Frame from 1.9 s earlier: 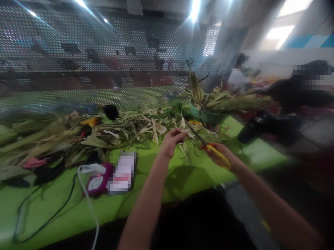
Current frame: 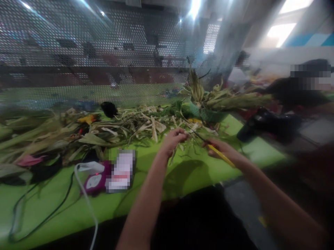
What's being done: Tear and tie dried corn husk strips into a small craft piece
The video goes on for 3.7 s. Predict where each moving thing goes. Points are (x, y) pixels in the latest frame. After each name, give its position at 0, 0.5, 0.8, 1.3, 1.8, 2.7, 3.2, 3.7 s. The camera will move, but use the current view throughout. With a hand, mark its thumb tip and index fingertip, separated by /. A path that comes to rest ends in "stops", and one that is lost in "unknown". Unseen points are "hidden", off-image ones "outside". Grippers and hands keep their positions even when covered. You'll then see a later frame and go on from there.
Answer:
scissors with yellow and orange handles: (210, 146) (210, 146) (211, 146) (215, 145) (216, 152) (206, 150) stops
small knotted corn husk strip piece: (188, 135) (188, 135) (188, 135) (187, 134) (181, 131) (183, 128) (184, 130) (179, 131)
left hand: (188, 136)/(185, 136) (187, 136)/(185, 136) (188, 136)/(185, 135) (186, 132)/(185, 132) (183, 132)/(180, 127) (184, 129)/(182, 128) (186, 131)/(183, 130) (178, 127)/(176, 126)
right hand: (206, 152)/(202, 147) (206, 152)/(202, 147) (206, 151)/(203, 148) (213, 148)/(212, 144) (220, 147)/(214, 142) (183, 123)/(186, 129) unknown

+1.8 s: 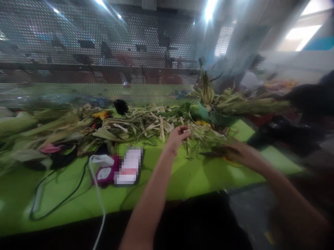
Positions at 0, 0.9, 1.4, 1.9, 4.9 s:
scissors with yellow and orange handles: (223, 156) (214, 154) (214, 154) (214, 154) (210, 142)
small knotted corn husk strip piece: (189, 132) (191, 130) (192, 131) (187, 132) (180, 126)
left hand: (191, 133)/(188, 128) (193, 130)/(190, 129) (194, 133)/(191, 131) (186, 128)/(184, 127) (181, 126)/(180, 125)
right hand: (228, 152)/(222, 146) (192, 125)/(194, 131) unknown

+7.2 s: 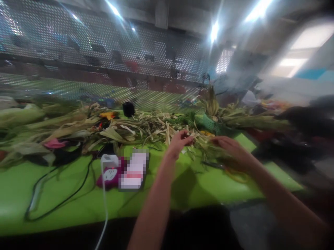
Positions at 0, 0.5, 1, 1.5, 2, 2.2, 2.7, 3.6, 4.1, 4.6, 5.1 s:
right hand: (219, 141)/(212, 141) (197, 144)/(198, 143) (198, 132)/(197, 130) (197, 132)/(195, 132) (192, 140)/(193, 142) (194, 138)/(196, 140) (192, 142)/(192, 145) (192, 142)/(193, 144) (195, 137)/(197, 141) (192, 141)/(194, 141) (193, 141)/(192, 142)

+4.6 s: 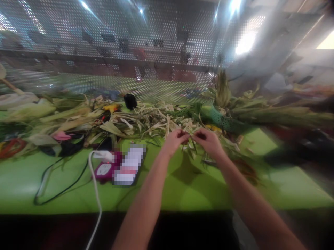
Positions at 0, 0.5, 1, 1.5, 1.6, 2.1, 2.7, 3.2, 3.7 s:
left hand: (192, 135)/(188, 136) (190, 133)/(189, 134) (189, 137)/(188, 138) (192, 135)/(188, 137) (192, 136)/(188, 138) (195, 141)/(192, 142) (195, 142)/(194, 142) (189, 134)/(186, 137) (192, 133)/(189, 138)

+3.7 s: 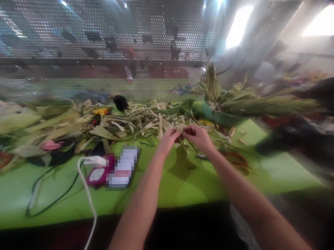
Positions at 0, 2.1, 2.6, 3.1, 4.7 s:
scissors with yellow and orange handles: (221, 159) hidden hidden hidden (205, 141)
small knotted corn husk strip piece: (182, 133) (168, 132) (169, 131) (171, 132) (176, 137)
left hand: (182, 131)/(180, 135) (169, 124)/(167, 127) (169, 124)/(167, 125) (170, 126)/(167, 127) (174, 129)/(170, 132)

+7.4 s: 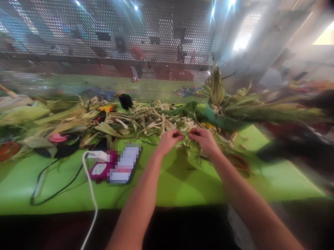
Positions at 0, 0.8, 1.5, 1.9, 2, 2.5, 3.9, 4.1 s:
left hand: (186, 137)/(182, 138) (188, 135)/(184, 134) (189, 139)/(188, 137) (190, 143)/(188, 142) (191, 141)/(189, 140) (190, 135)/(185, 137) (183, 130)/(179, 130) (190, 137)/(185, 137)

